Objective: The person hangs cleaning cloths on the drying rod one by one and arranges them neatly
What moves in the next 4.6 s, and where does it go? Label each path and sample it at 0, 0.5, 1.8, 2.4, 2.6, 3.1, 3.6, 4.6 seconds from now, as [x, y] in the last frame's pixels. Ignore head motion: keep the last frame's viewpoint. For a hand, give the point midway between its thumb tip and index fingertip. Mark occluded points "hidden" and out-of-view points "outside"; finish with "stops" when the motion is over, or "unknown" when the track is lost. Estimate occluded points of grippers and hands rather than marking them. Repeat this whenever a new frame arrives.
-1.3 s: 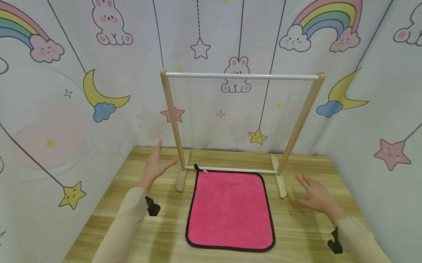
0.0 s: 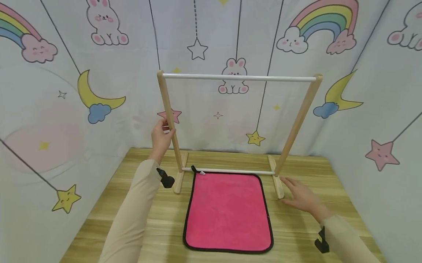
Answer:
right hand: [276, 188] [255, 184] [225, 190] [225, 191] [224, 191] [223, 186] [223, 188] [220, 180]

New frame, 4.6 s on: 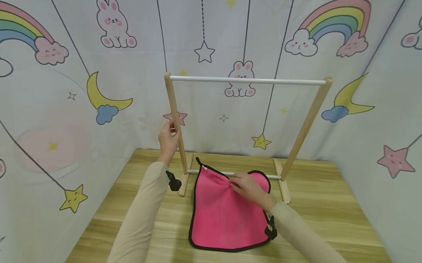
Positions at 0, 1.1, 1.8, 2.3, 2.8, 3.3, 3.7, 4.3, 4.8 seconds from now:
pink cleaning cloth with black trim: [231, 211] [238, 165] [241, 137] [245, 109] [244, 103] [243, 107] [244, 106] [245, 107] [245, 103]
right hand: [225, 183] [236, 143] [242, 108] [246, 79] [243, 72] [244, 77] [244, 79] [244, 77] [247, 71]

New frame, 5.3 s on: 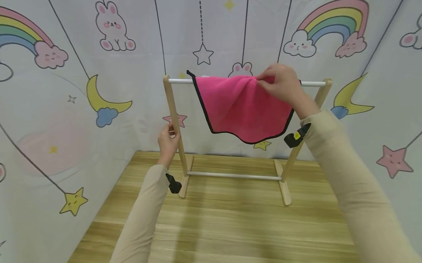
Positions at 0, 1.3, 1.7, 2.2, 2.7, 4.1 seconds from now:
left hand: [175, 130] [175, 129] [175, 129] [174, 129] [183, 121] [192, 101]
right hand: [253, 81] [262, 80] [264, 83] [264, 79] [266, 84] [267, 81]

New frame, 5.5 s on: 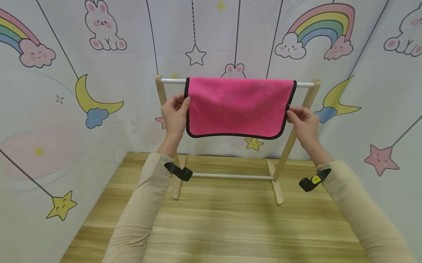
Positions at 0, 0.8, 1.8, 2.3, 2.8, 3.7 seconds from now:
left hand: [185, 97] [185, 92] [190, 112] [191, 118] [189, 105] [188, 110]

